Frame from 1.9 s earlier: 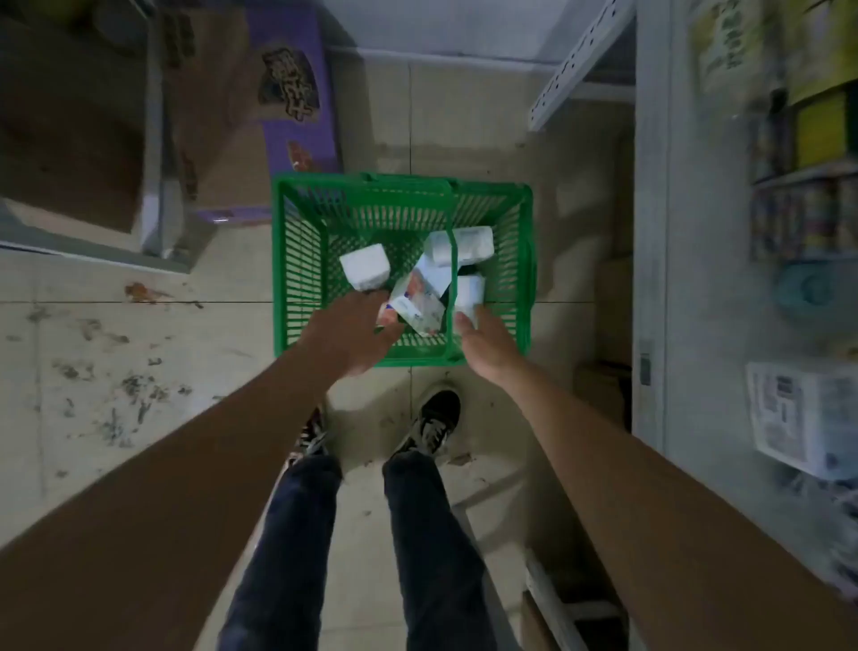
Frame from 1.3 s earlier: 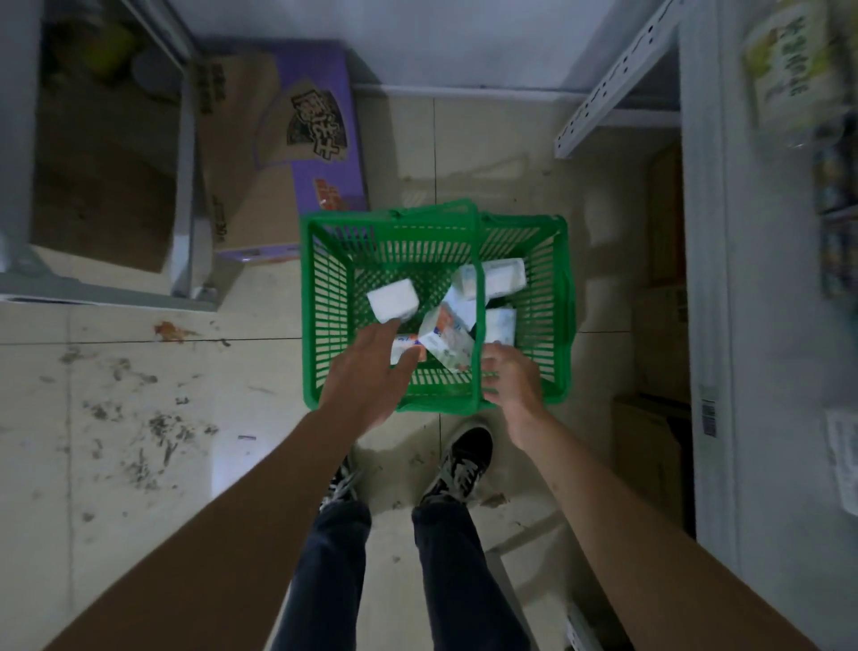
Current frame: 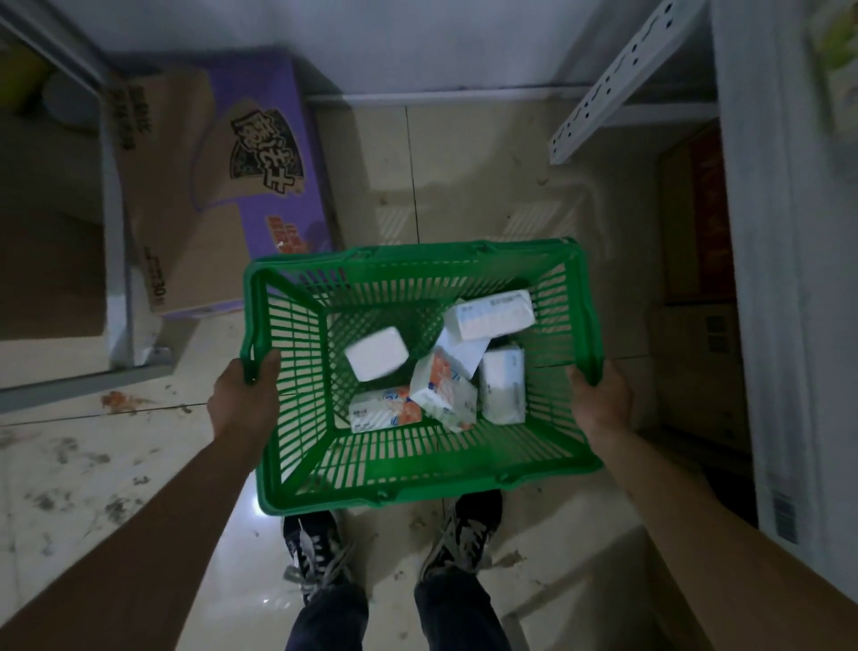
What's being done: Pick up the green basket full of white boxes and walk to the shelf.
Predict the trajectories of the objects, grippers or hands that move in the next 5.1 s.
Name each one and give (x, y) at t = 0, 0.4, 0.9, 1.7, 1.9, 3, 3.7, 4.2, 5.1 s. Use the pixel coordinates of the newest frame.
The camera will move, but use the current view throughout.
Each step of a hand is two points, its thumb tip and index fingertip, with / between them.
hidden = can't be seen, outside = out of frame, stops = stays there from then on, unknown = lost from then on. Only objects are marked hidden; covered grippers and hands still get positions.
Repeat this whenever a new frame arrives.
green plastic shopping basket: (424, 376) (427, 373) (388, 363) hidden hidden hidden hidden hidden hidden
white and pale blue tissue pack: (377, 354) (369, 343) (261, 285) hidden hidden hidden hidden hidden hidden
cream tissue pack with barcode: (491, 315) (510, 298) (613, 178) hidden hidden hidden hidden hidden hidden
orange and white tissue pack: (385, 409) (378, 411) (270, 466) hidden hidden hidden hidden hidden hidden
orange and white tissue pack: (444, 391) (451, 391) (446, 431) hidden hidden hidden hidden hidden hidden
flat pale blue tissue pack: (463, 350) (474, 341) (504, 297) hidden hidden hidden hidden hidden hidden
white soft tissue pack: (503, 385) (522, 383) (603, 396) hidden hidden hidden hidden hidden hidden
left hand: (270, 349)/(268, 376) (236, 331)/(228, 374) outside unknown
right hand: (572, 368)/(584, 368) (605, 360)/(620, 361) (792, 310)/(784, 311) unknown

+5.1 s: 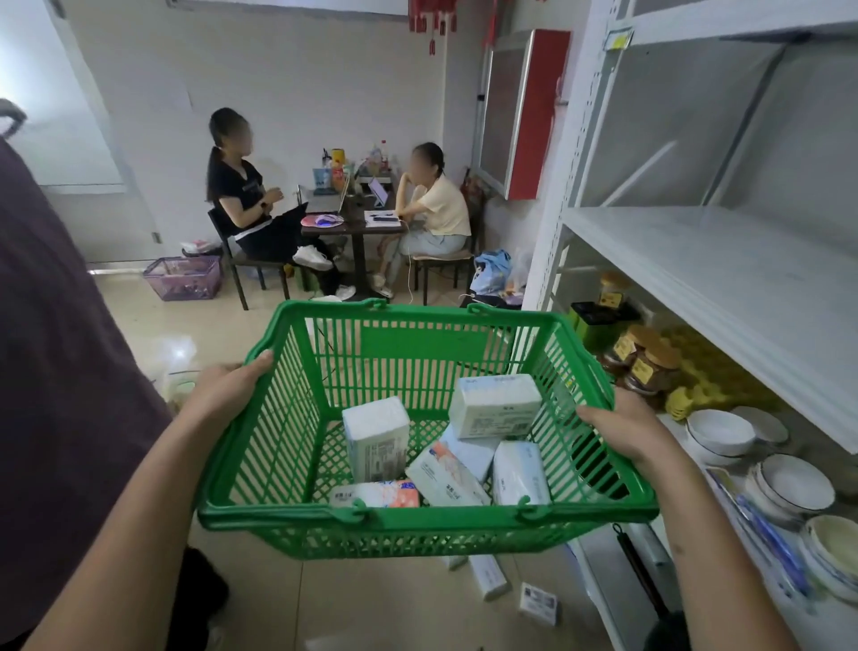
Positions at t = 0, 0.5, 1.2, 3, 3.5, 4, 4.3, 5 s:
green plastic shopping basket: (429, 430) (427, 351) (424, 283) (532, 449) (530, 613) (522, 650) (530, 616) (515, 553)
white and pale blue tissue pack: (377, 438) (386, 354) (397, 284) (527, 429) (530, 577) (528, 621) (534, 593) (515, 537)
cream tissue pack with barcode: (495, 407) (478, 338) (466, 274) (569, 473) (559, 636) outside outside (542, 586)
orange and white tissue pack: (374, 495) (380, 394) (391, 310) (497, 414) (503, 561) (503, 606) (508, 583) (494, 537)
orange and white tissue pack: (446, 478) (435, 382) (430, 300) (513, 439) (512, 597) (510, 639) (516, 611) (504, 559)
flat pale blue tissue pack: (469, 451) (457, 371) (448, 298) (541, 488) (537, 645) outside (539, 649) (524, 584)
white soft tissue pack: (519, 474) (487, 378) (466, 297) (526, 511) outside outside outside (513, 603)
left hand: (275, 351)/(275, 389) (318, 281)/(316, 310) (349, 230)/(345, 256) (532, 380)/(522, 389) (537, 520)/(527, 531) (538, 569)/(529, 577) (546, 542)/(539, 548) (521, 489)/(515, 492)
right hand: (575, 407)/(583, 407) (540, 348)/(554, 351) (517, 288)/(525, 289) (568, 551)/(574, 570) outside outside outside (542, 631)/(542, 642)

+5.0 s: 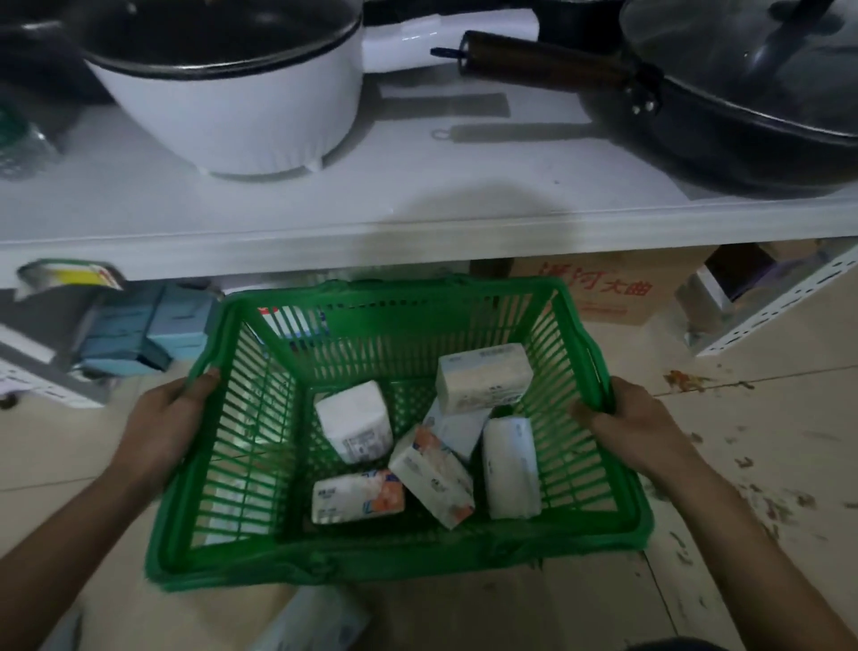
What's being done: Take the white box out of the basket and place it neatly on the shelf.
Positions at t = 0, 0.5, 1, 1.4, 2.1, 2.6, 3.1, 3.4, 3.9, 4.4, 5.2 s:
white and pale blue tissue pack: (354, 423) (365, 427) (368, 430) (357, 391) (284, 243) (259, 215) (237, 210) (199, 134) hidden hidden hidden
cream tissue pack with barcode: (484, 378) (462, 380) (470, 383) (465, 375) (443, 321) (428, 290) (418, 276) (395, 229) hidden hidden hidden
left hand: (217, 367)/(221, 392) (385, 420)/(397, 364) (366, 446)/(382, 396) (348, 420)/(348, 387) (274, 292)/(248, 221) (292, 259)/(260, 199) (275, 255)/(171, 198) (259, 184)/(91, 89) unknown
right hand: (570, 406)/(588, 410) (469, 399)/(451, 340) (491, 411)/(459, 347) (470, 406)/(456, 330) (437, 318)/(427, 292) (419, 281)/(417, 258) (405, 270)/(410, 233) (378, 211)/(388, 171) unknown

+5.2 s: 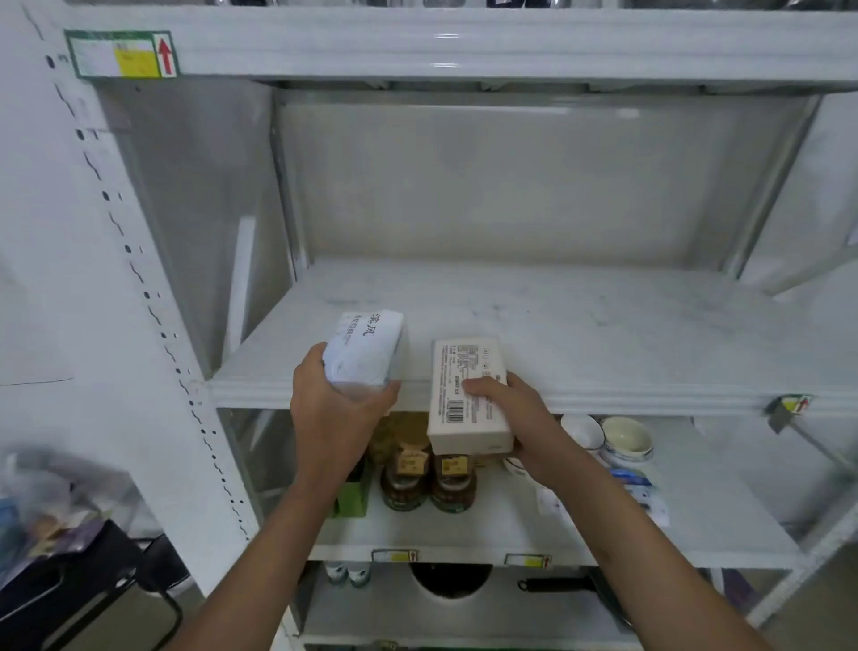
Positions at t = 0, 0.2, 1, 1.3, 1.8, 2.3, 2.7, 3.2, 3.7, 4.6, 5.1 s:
white and pale blue tissue pack: (365, 350) (351, 326) (339, 293) (341, 285) (347, 282) (340, 291) stops
cream tissue pack with barcode: (469, 395) (447, 354) (388, 303) (389, 299) stops
left hand: (397, 383)/(336, 345) (385, 351)/(334, 326) (359, 311)/(319, 289) (359, 305)/(313, 275) (354, 288)/(333, 272) (339, 310)/(314, 292) (400, 387)/(393, 374) (496, 587)/(486, 560) outside outside unknown
right hand: (464, 388)/(468, 374) (441, 345)/(448, 338) (378, 285)/(399, 300) (384, 282)/(400, 300) (384, 280)/(400, 300) (389, 321)/(421, 328) (439, 380)/(466, 373) (553, 607)/(569, 564) outside outside outside

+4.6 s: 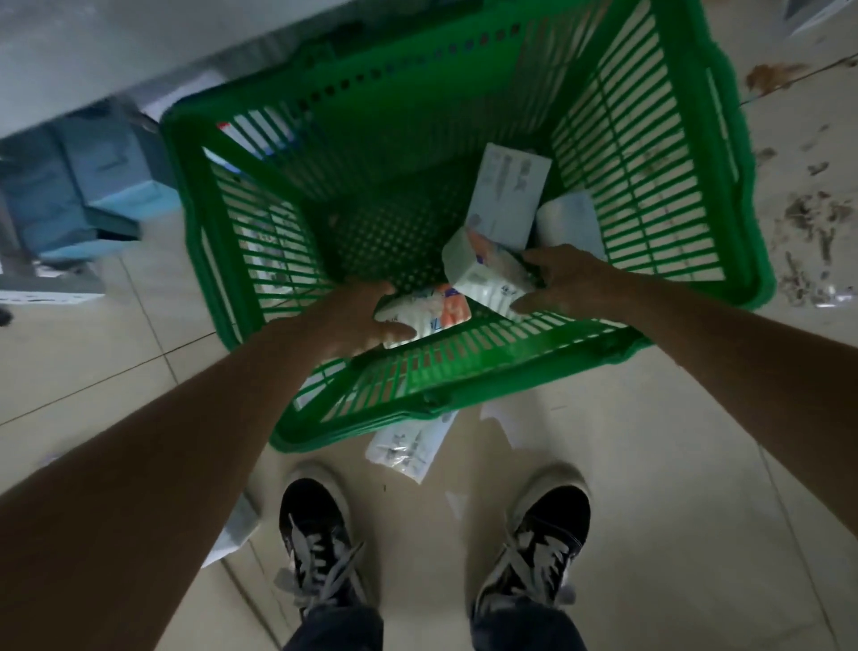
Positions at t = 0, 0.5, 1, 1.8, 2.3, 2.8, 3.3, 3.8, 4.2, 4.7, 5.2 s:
orange and white tissue pack: (424, 313) (424, 332) (425, 352) (298, 296) hidden hidden hidden hidden hidden hidden hidden
orange and white tissue pack: (488, 273) (481, 288) (487, 301) (477, 305) hidden hidden hidden hidden hidden hidden hidden
right hand: (510, 312)/(523, 256) (496, 324)/(515, 277) (488, 353)/(515, 283) (444, 380)/(532, 322) unknown

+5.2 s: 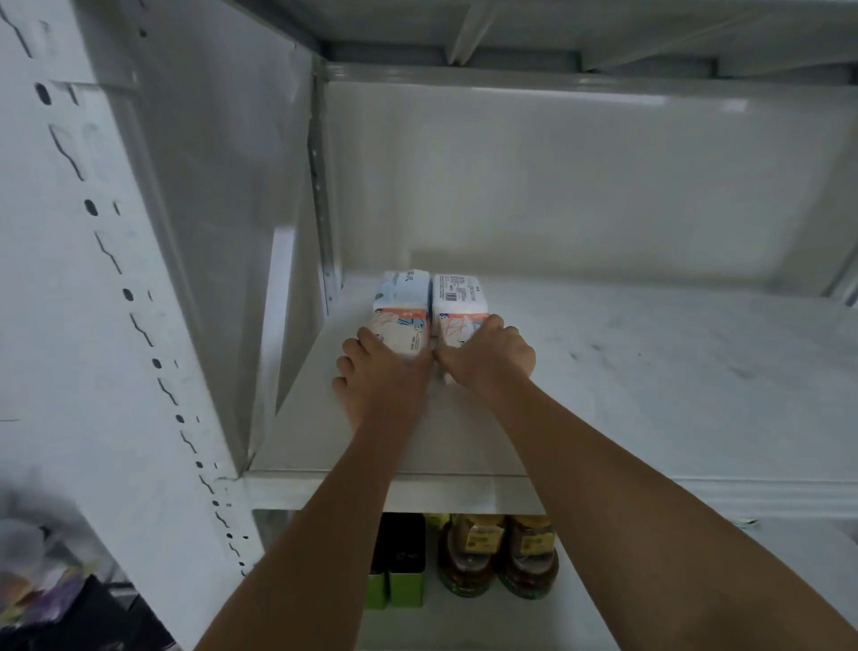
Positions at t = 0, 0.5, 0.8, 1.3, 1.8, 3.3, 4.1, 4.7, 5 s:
orange and white tissue pack: (398, 332) (397, 332) (402, 336) (429, 373) hidden hidden hidden hidden hidden
orange and white tissue pack: (460, 333) (459, 333) (473, 348) (498, 372) hidden hidden hidden hidden hidden
left hand: (432, 342)/(365, 336) (432, 334)/(363, 334) (427, 341)/(366, 329) (585, 636)/(568, 619) outside outside outside outside outside
right hand: (435, 341)/(493, 330) (431, 327)/(492, 320) (462, 353)/(513, 337) (687, 638)/(693, 607) outside outside outside outside outside

